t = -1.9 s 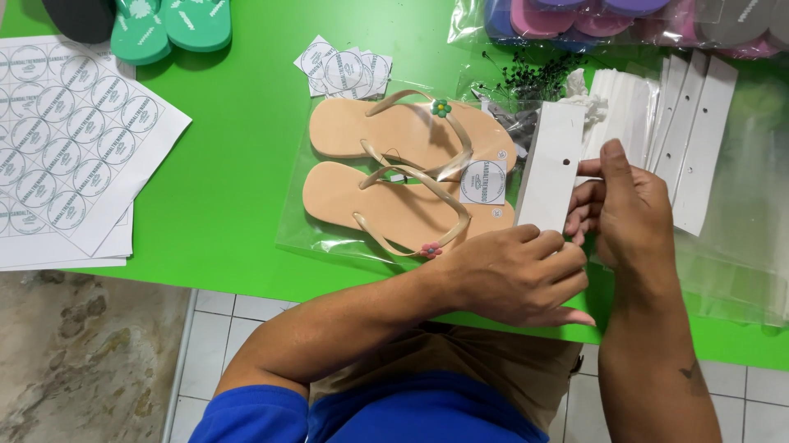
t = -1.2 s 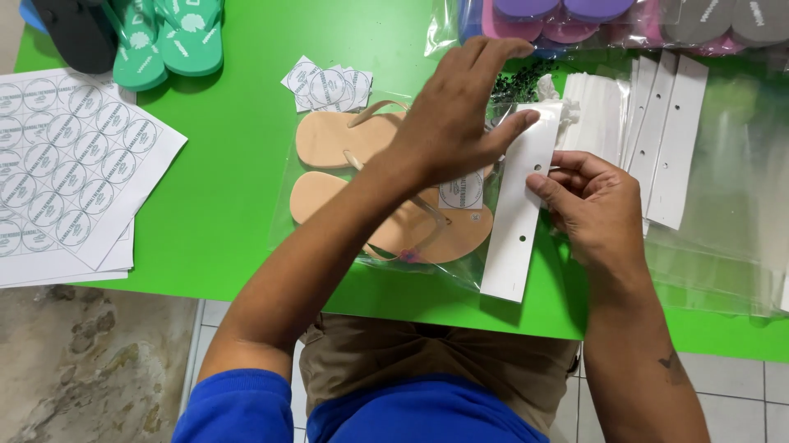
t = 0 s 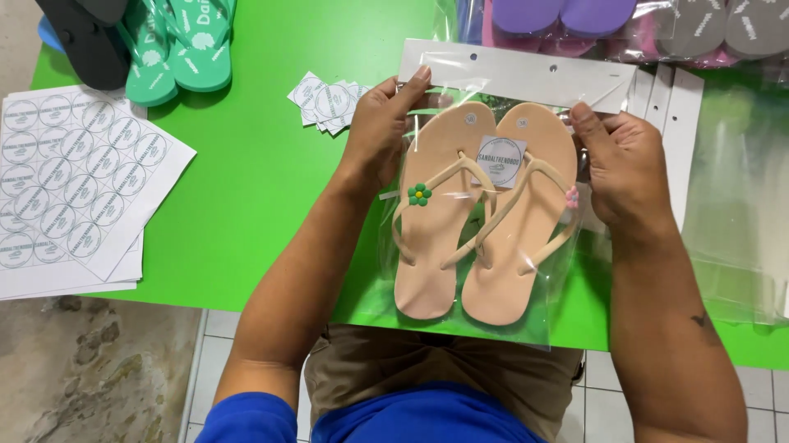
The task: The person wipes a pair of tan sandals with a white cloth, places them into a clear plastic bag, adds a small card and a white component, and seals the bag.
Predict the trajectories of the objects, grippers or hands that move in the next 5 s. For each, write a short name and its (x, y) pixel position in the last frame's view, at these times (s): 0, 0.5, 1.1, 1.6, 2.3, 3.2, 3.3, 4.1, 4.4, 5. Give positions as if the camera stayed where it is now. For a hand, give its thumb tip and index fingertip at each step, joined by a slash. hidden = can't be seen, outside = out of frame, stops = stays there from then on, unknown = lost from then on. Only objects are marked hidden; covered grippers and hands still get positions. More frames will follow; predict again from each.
tan sandals in clear bag with white header: (493, 191) (487, 197) (501, 190) (495, 197) (496, 199) (488, 200) (487, 198) (431, 120) (415, 101) (428, 101)
left hand: (427, 72)/(433, 86) (433, 97)/(454, 117) (438, 116)/(444, 96) (437, 98)/(455, 107) (449, 125)/(456, 108) (437, 101)/(441, 127) (435, 99)/(441, 122) (336, 63)/(349, 73) (302, 58)/(320, 59) (317, 55)/(329, 57)
right hand: (576, 105)/(565, 133) (576, 101)/(560, 121) (596, 92)/(589, 115) (598, 89)/(575, 112) (590, 93)/(588, 134) (591, 94)/(581, 123) (599, 90)/(580, 127) (548, 155)/(515, 155) (525, 153)/(498, 128) (488, 176)/(484, 162)

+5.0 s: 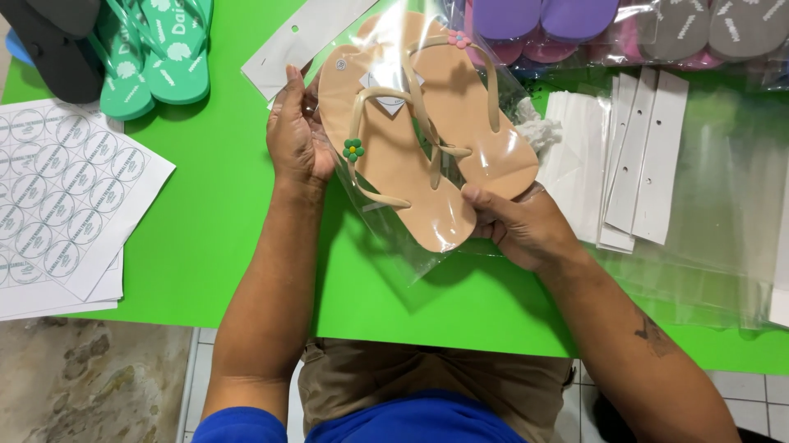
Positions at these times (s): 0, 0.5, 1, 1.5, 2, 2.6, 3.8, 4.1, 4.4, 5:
tan sandals in clear bag with white header: (409, 113) (446, 101) outside outside outside outside stops
black flip-flop with pink flower: (76, 25) (76, 25) (76, 25) (76, 25) (76, 25) (76, 25) hidden hidden (52, 26) (49, 10)
left hand: (293, 70)/(307, 70) (254, 73)/(306, 53) (421, 117)/(415, 124) (428, 115)/(420, 121) (426, 114)/(419, 122) (428, 123)/(421, 124) (397, 104)/(396, 93) (250, 51)/(257, 52) (84, 2)/(0, 19) outside/(69, 10)
right hand: (470, 191)/(467, 174) (495, 180)/(499, 165) (737, 57)/(751, 40) outside outside/(723, 9) (711, 72)/(695, 68) (481, 176)/(486, 174) (477, 182)/(482, 182) (472, 190)/(475, 189) (470, 192)/(474, 189)

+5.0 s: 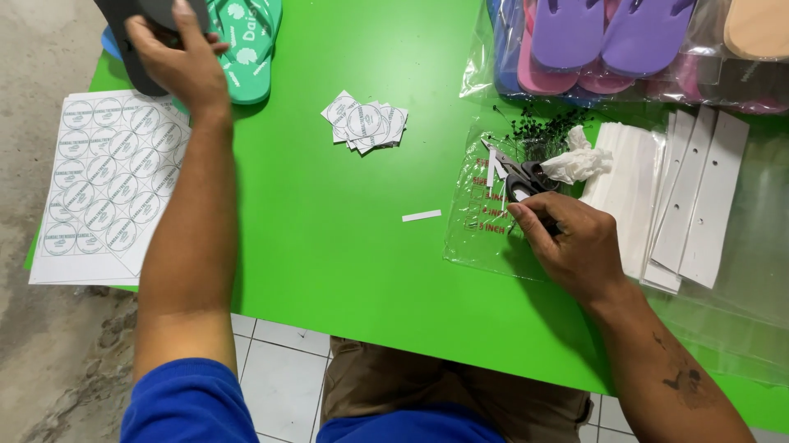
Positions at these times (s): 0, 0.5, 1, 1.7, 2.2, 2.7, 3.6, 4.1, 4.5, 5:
black flip-flop with pink flower: (154, 15) (489, 126) (511, 156) (518, 144) (528, 155) (495, 172) (474, 193) (485, 202) (531, 224) (528, 241)
black flip-flop with green flower: (141, 65) (141, 65) (143, 31) (128, 12) (292, 55) (294, 69) stops
crumpled white cloth: (577, 160) (577, 160) (577, 160) (577, 160) (577, 160) (577, 160) (586, 162) (607, 149) (601, 171) (575, 199)
left hand: (173, 3)/(163, 13) (510, 234)/(483, 212) (180, 9)/(125, 5) outside (268, 78)/(245, 74) (489, 150)/(484, 144) (459, 139)/(458, 154) (470, 152)/(484, 154) (535, 174)/(531, 188) (546, 194)/(543, 192)
right hand: (514, 213)/(517, 210) (530, 208)/(532, 166) (524, 208)/(524, 189) (532, 202)/(531, 185) (528, 210)/(523, 194) (499, 224)/(496, 207) (568, 161)/(617, 127) (615, 155)/(613, 147) (617, 170)/(609, 159) (584, 186)/(563, 206)

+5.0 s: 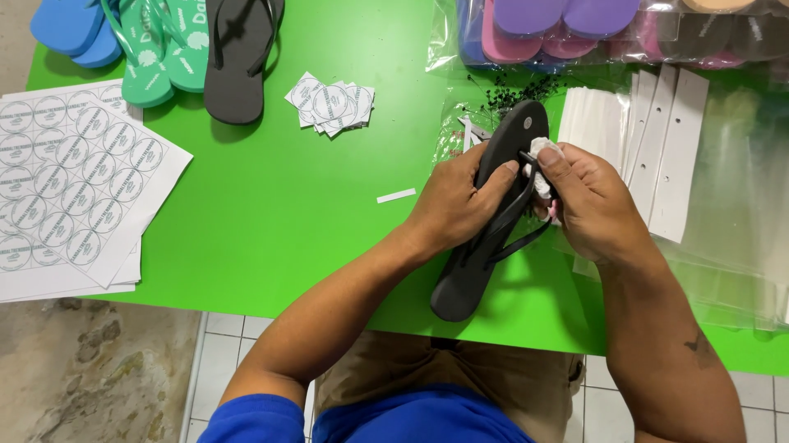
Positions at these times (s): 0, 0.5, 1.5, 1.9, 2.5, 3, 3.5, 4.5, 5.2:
black flip-flop with pink flower: (493, 209) (490, 202) (487, 205) (476, 181) (466, 177) (467, 172) (457, 160) (454, 162) (461, 156)
crumpled white cloth: (542, 166) (548, 161) (554, 166) (525, 182) (516, 191) (513, 184) (526, 178) (481, 190) (481, 200)
left hand: (511, 162)/(509, 161) (520, 158)/(522, 141) (507, 162)/(517, 161) (473, 133)/(486, 132) (456, 121)/(474, 129) (431, 117)/(471, 127) (437, 104)/(472, 126) (445, 121)/(441, 78) (434, 125)/(446, 89)
right hand: (547, 152)/(530, 174) (569, 128)/(538, 155) (578, 127)/(545, 179) (527, 164)/(501, 164) (504, 201)/(484, 192) (498, 193)/(495, 194) (514, 178)/(515, 171) (480, 199)/(478, 180) (481, 205)/(483, 182)

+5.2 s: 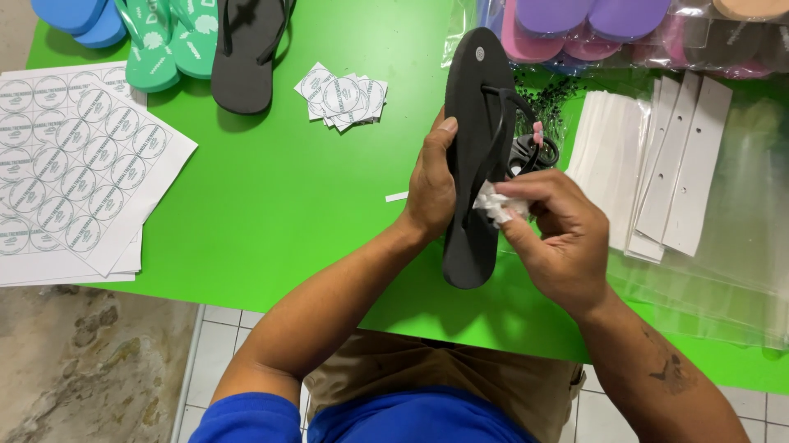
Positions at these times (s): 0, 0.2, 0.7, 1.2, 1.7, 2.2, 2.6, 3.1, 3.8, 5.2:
black flip-flop with pink flower: (478, 158) (496, 170) (500, 207) (492, 173) (486, 160) (432, 125) (442, 132) (486, 177) (486, 183) (450, 138)
crumpled white cloth: (498, 204) (581, 155) (565, 145) (539, 168) (503, 192) (467, 232) (482, 211) (614, 145) (582, 152) (501, 179)
left hand: (452, 124)/(466, 86) (503, 132)/(514, 120) (522, 172)/(535, 169) (493, 138)/(505, 132) (478, 115)/(498, 100) (386, 102)/(393, 77) (398, 96)/(404, 78) (517, 164)/(512, 138) (510, 157)/(511, 138) (414, 79)/(433, 74)
right hand: (499, 210)/(503, 186) (582, 161)/(602, 141) (567, 146)/(575, 136) (541, 167)/(550, 162) (496, 192)/(505, 179) (467, 238)/(456, 224) (485, 217)/(479, 200) (613, 149)/(626, 130) (579, 149)/(587, 142) (498, 190)/(505, 176)

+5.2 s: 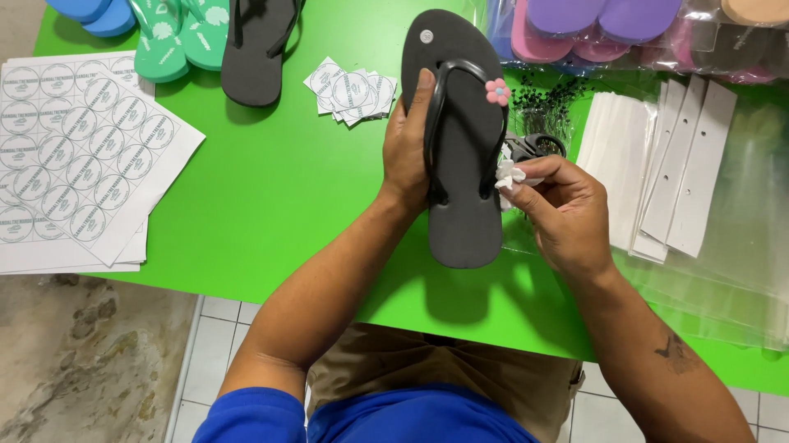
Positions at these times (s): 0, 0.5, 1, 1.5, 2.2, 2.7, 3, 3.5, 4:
black flip-flop with pink flower: (459, 135) (413, 116) (459, 166) (478, 216) (437, 131) (449, 131) (458, 124) (466, 137) (485, 155)
crumpled white cloth: (509, 177) (503, 188) (569, 158) (582, 136) (502, 190) (517, 199) (508, 207) (560, 156) (597, 144)
left hand: (426, 75)/(444, 71) (359, 68)/(373, 59) (470, 98)/(486, 110) (522, 161)/(525, 178) (397, 66)/(402, 87) (397, 82)/(418, 68) (428, 89)/(446, 63) (435, 90)/(492, 85) (475, 102)/(503, 102)
right hand: (506, 189)/(513, 174) (500, 197)/(503, 187) (585, 151)/(596, 138) (582, 145)/(589, 130) (491, 196)/(484, 185) (495, 199)/(483, 189) (490, 203)/(481, 202) (554, 158)/(545, 125) (590, 142)/(569, 151)

